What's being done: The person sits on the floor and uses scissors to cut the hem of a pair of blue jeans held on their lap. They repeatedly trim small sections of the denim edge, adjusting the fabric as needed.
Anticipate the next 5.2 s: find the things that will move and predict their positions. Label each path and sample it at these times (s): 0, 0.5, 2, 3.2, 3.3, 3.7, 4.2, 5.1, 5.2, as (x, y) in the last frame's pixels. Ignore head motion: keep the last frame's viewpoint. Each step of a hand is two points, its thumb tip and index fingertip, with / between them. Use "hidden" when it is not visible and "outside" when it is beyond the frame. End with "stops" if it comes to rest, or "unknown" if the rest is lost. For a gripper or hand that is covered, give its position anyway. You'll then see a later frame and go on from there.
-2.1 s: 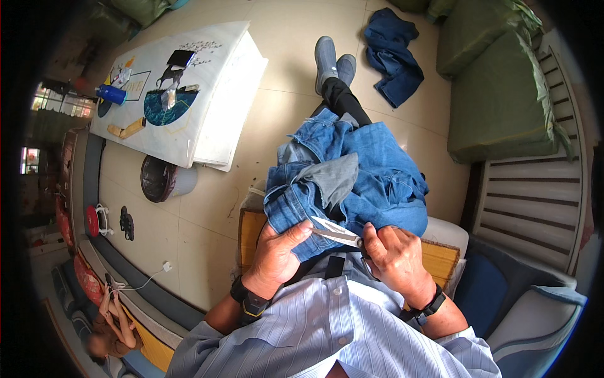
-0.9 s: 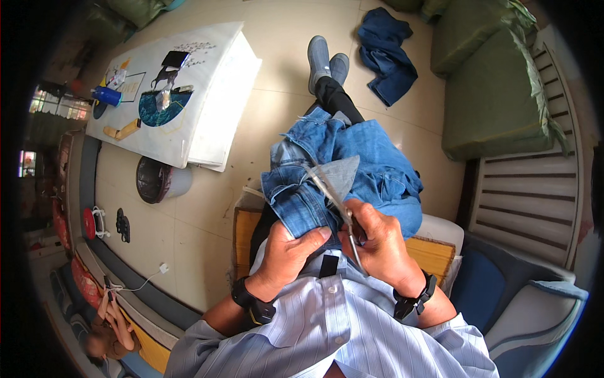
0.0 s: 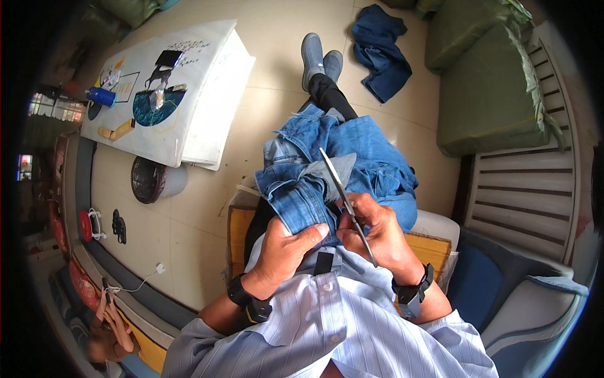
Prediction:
metal scissors: (348, 207) (341, 206) (341, 213) (375, 241) (373, 247) (369, 249) stops
left hand: (321, 230)/(321, 212) (328, 230)/(330, 212) (339, 231)/(342, 218) (319, 211)/(316, 189) (318, 209)/(317, 189) (318, 205)/(315, 184) stops
right hand: (343, 232)/(340, 207) (344, 232)/(341, 204) (349, 235)/(347, 211) (373, 269)/(356, 256) (374, 275)/(357, 264) (372, 274)/(353, 268) stops

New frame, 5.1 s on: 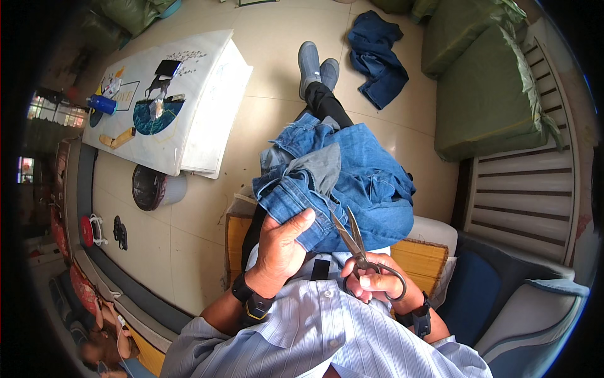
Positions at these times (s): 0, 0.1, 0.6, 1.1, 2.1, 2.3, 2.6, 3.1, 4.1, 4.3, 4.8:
metal scissors: (360, 256) (359, 256) (360, 257) (359, 256) (361, 256) (359, 254) (357, 251) (356, 252) (354, 252) (353, 253) (389, 231)
right hand: (365, 281)/(345, 275) (364, 280)/(344, 273) (362, 280)/(343, 272) (362, 279)/(342, 272) (364, 281)/(350, 273) (364, 276)/(347, 272) (366, 273)/(344, 272) (357, 274)/(344, 270) (357, 274)/(344, 272) (355, 275)/(344, 272) (374, 257)/(368, 235)

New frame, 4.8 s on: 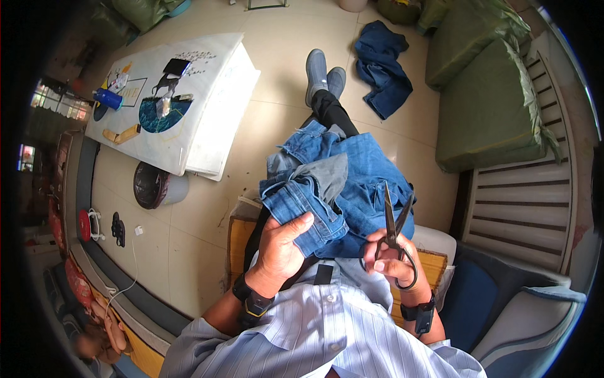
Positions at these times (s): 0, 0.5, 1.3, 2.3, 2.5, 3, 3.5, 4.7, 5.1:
metal scissors: (392, 237) (357, 228) (326, 198) (296, 197) (298, 194) (308, 200) (323, 185) (315, 190) (316, 239)
light blue jeans with gray pocket lining: (341, 190) (335, 189) (329, 188) (322, 193) (322, 194) (323, 196) (325, 192) stops
left hand: (308, 217)/(309, 198) (304, 234)/(304, 198) (283, 226)/(291, 208) (274, 227)/(271, 218) (258, 226)/(251, 224) (257, 240)/(253, 231) (267, 207)/(260, 188) (272, 231)/(273, 240) (268, 230)/(272, 239)
right hand: (376, 262)/(371, 241) (343, 254)/(346, 236) (308, 231)/(312, 202) (288, 225)/(286, 205) (289, 223)/(286, 203) (300, 226)/(297, 206) (306, 210)/(309, 190) (303, 211)/(301, 193) (315, 258)/(311, 257)

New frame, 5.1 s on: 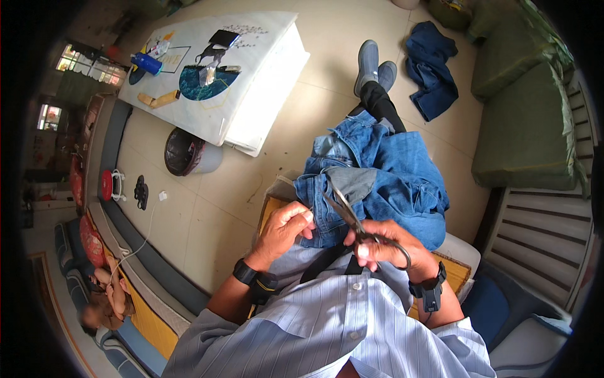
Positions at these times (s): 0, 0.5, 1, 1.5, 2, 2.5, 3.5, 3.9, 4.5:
metal scissors: (360, 231) (351, 239) (349, 233) (355, 239) (364, 237) (351, 240) (340, 240) (351, 233) (349, 243)
left hand: (309, 214)/(310, 223) (308, 215)/(310, 224) (309, 217)/(310, 226) (307, 212)/(301, 200) (313, 200)/(306, 203) (304, 204)/(299, 198) (298, 208)/(293, 200) (257, 191)/(256, 188) (305, 219)/(304, 221)
right hand: (357, 249)/(350, 247) (356, 255)/(347, 259) (355, 244)/(345, 253) (363, 251)/(351, 258) (371, 250)/(358, 257) (352, 253)/(346, 259) (338, 253)/(338, 260) (349, 251)/(343, 253) (352, 259)/(347, 262)

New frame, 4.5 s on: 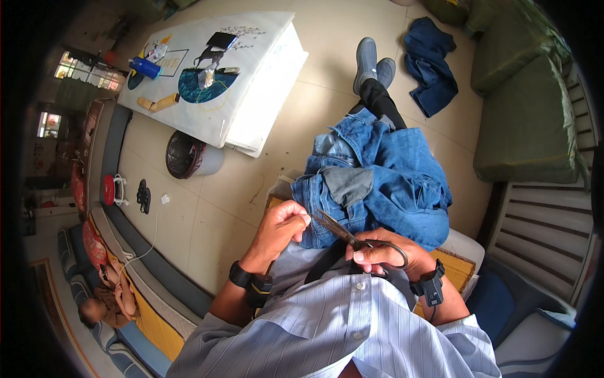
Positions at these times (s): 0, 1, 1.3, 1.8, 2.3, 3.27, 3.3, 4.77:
left hand: (307, 219)/(306, 221) (300, 222)/(301, 225) (299, 223)/(299, 226) (294, 220)/(293, 224) (297, 216)/(296, 223) (300, 229)/(301, 231) (300, 229)/(301, 231) (303, 233)/(304, 233)

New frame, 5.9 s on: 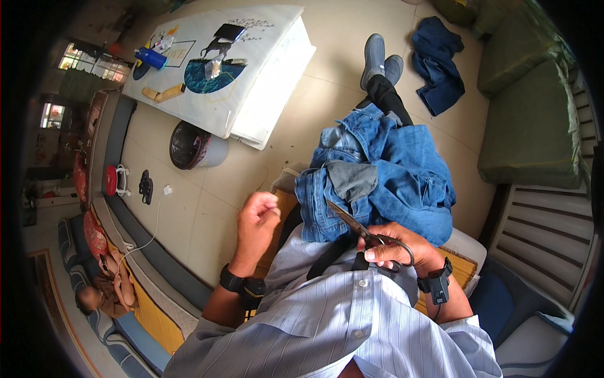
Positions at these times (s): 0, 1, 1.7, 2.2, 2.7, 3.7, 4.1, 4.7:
metal scissors: (365, 234) (357, 248) (351, 246) (348, 245) (349, 246) (354, 238) (352, 249) (347, 247)
left hand: (279, 209)/(279, 204) (304, 227)/(304, 232) stops
right hand: (364, 257)/(363, 253) (358, 268)/(359, 267) (349, 264)/(350, 265) (344, 264)/(348, 264) (343, 266)/(347, 264) (353, 262)/(353, 261) (353, 269)/(356, 270) (344, 265)/(349, 267)

